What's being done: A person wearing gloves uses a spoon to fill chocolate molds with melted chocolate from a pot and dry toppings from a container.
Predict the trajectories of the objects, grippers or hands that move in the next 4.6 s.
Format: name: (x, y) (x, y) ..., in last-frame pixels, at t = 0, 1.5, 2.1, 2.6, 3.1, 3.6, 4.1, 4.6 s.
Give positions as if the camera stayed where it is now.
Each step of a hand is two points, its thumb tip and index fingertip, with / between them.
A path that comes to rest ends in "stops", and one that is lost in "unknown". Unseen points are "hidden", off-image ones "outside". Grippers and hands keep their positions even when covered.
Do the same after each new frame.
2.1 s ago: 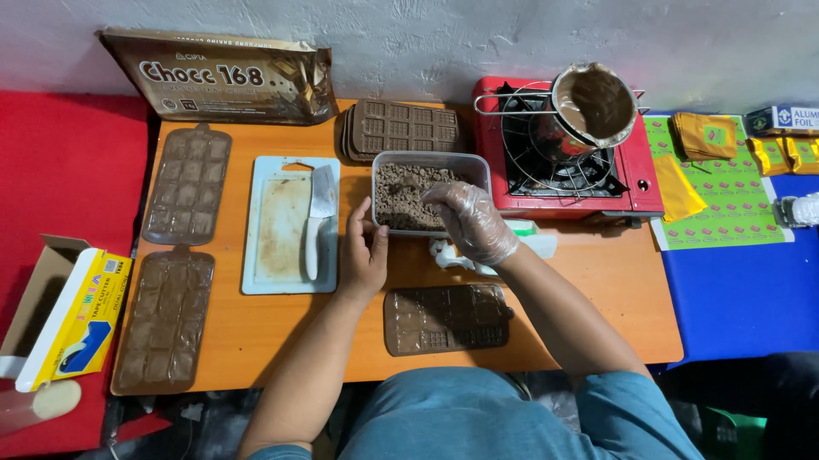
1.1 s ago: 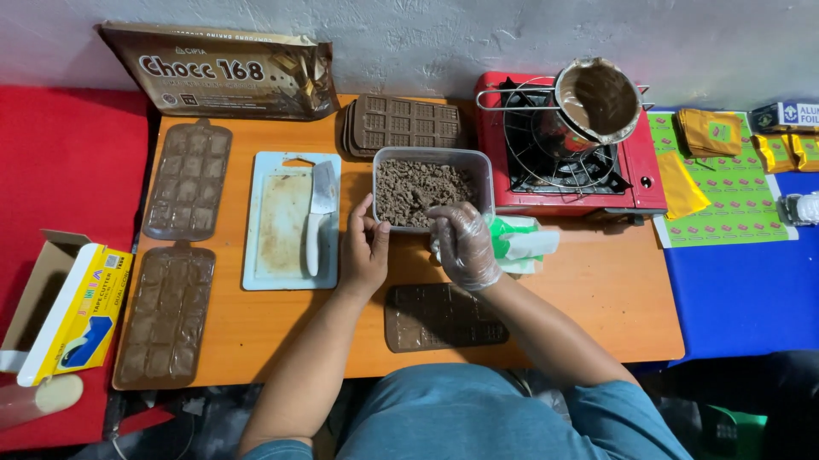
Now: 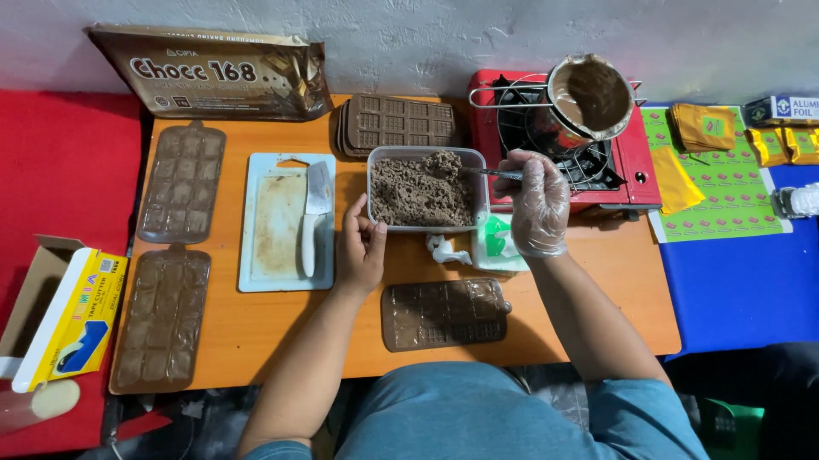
metal spoon: (476, 170) (455, 183) (436, 197) (413, 212) (475, 183) (484, 175) stops
left hand: (379, 225)/(365, 197) (380, 225)/(364, 198) (380, 225)/(365, 198) (378, 224)/(363, 197) (380, 225)/(358, 198) (422, 232)/(406, 210) (458, 188)/(458, 191) (406, 220)/(401, 222)
right hand: (534, 160)/(513, 156) (475, 193)/(464, 181) (458, 208)/(442, 204) (429, 214)/(415, 210) (508, 179)/(500, 172) (532, 179)/(528, 172) stops

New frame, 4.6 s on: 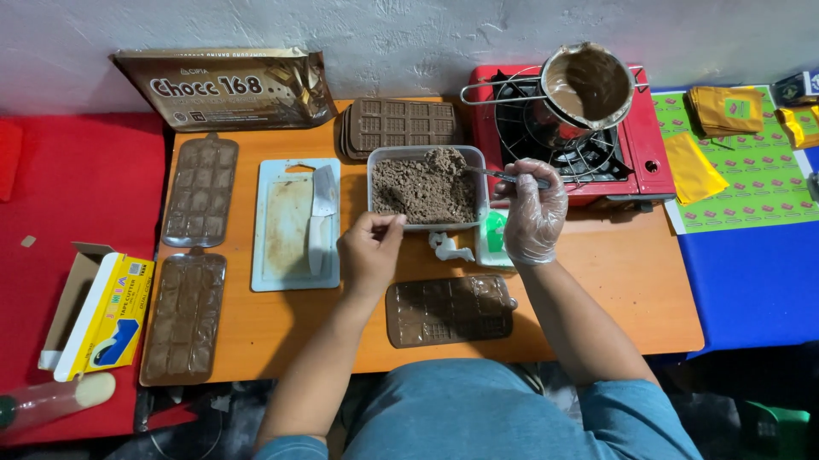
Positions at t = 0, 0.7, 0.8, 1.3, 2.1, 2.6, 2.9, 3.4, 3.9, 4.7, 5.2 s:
metal spoon: (477, 170) (478, 174) (478, 173) (516, 159) (641, 72) (631, 76) (604, 98) (602, 101) (593, 108) (595, 94) (606, 90)
left hand: (401, 218)/(396, 220) (359, 203)/(357, 224) (356, 204)/(360, 229) (369, 226)/(367, 205) (359, 213)/(362, 182) (368, 213)/(368, 186) stops
right hand: (524, 174)/(518, 167) (522, 177)/(516, 171) (524, 176)/(517, 169) (576, 158)/(574, 150) (698, 84)/(702, 60) (659, 94)/(643, 85) (608, 127)/(600, 123) (620, 128)/(609, 131) (617, 126)/(608, 124) (629, 102)/(614, 93) (667, 93)/(657, 80)

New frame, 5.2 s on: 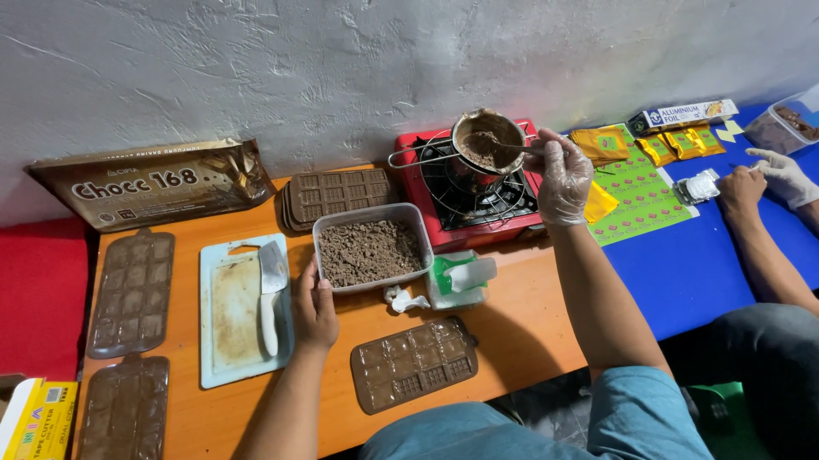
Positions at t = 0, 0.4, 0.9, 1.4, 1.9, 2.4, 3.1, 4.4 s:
metal spoon: (507, 144) (523, 144) (397, 258) (365, 281) (394, 255) (402, 241) (415, 224) (435, 198)
right hand: (551, 141)/(542, 133) (588, 145)/(579, 138) (409, 259)/(397, 255) (374, 285)/(365, 283) (421, 248)/(409, 241) (440, 231)/(432, 217) (460, 213)/(453, 194) (493, 187)/(486, 166)

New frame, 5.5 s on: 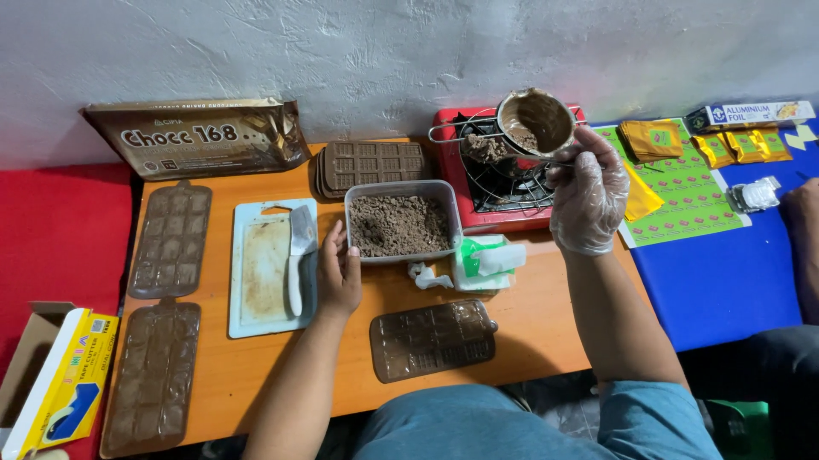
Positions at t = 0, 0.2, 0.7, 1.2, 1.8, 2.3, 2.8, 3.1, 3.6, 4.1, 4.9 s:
metal spoon: (518, 155) (545, 143) (573, 109) (583, 117) (547, 135) (548, 131) (542, 133) (542, 125) (537, 120) (533, 117) (537, 105)
right hand: (584, 152)/(582, 131) (610, 143)/(610, 123) (608, 127)/(611, 96) (613, 122)/(598, 106) (573, 125)/(557, 119) (566, 123)/(551, 114) (565, 123)/(551, 115) (563, 119)/(551, 112) (555, 123)/(542, 113) (556, 111)/(547, 102) (562, 95)/(545, 94)

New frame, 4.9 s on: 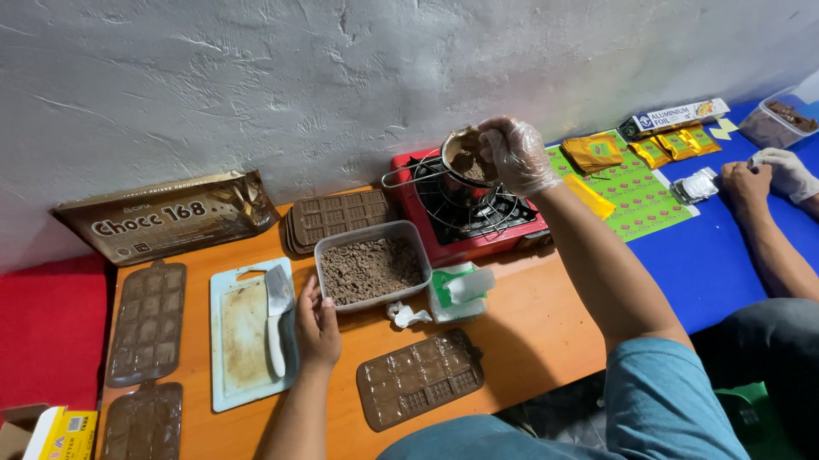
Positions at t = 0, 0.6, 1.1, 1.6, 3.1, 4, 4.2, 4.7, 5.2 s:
metal spoon: (475, 142) (468, 150) (467, 157) (468, 157) (465, 156) (471, 157) (467, 154) (472, 158) (476, 158)
right hand: (493, 130)/(480, 131) (480, 146)/(468, 144) (479, 149)/(466, 148) (483, 149)/(471, 145) (476, 148)/(466, 144) (484, 151)/(473, 146) (478, 148)/(470, 141) (484, 153)/(475, 147) (492, 150)/(479, 144)

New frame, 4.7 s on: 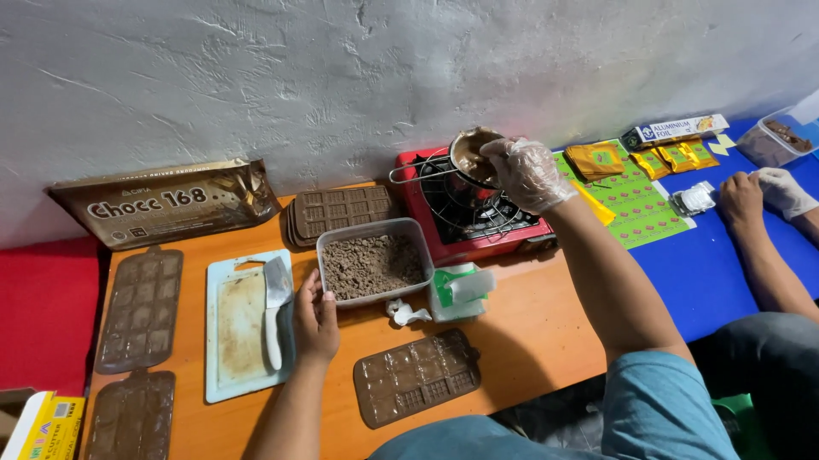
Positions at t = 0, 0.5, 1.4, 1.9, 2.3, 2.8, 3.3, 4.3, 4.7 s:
metal spoon: (480, 158) (484, 158) (478, 156) (478, 157) (473, 152) (474, 158) (478, 157) (479, 161) (484, 177)
right hand: (492, 154)/(483, 147) (501, 151)/(488, 144) (494, 149)/(486, 146) (494, 148)/(484, 143) (490, 153)/(478, 148) (491, 153)/(479, 148) (497, 148)/(487, 141) (495, 162)/(489, 149) (497, 191)/(492, 179)

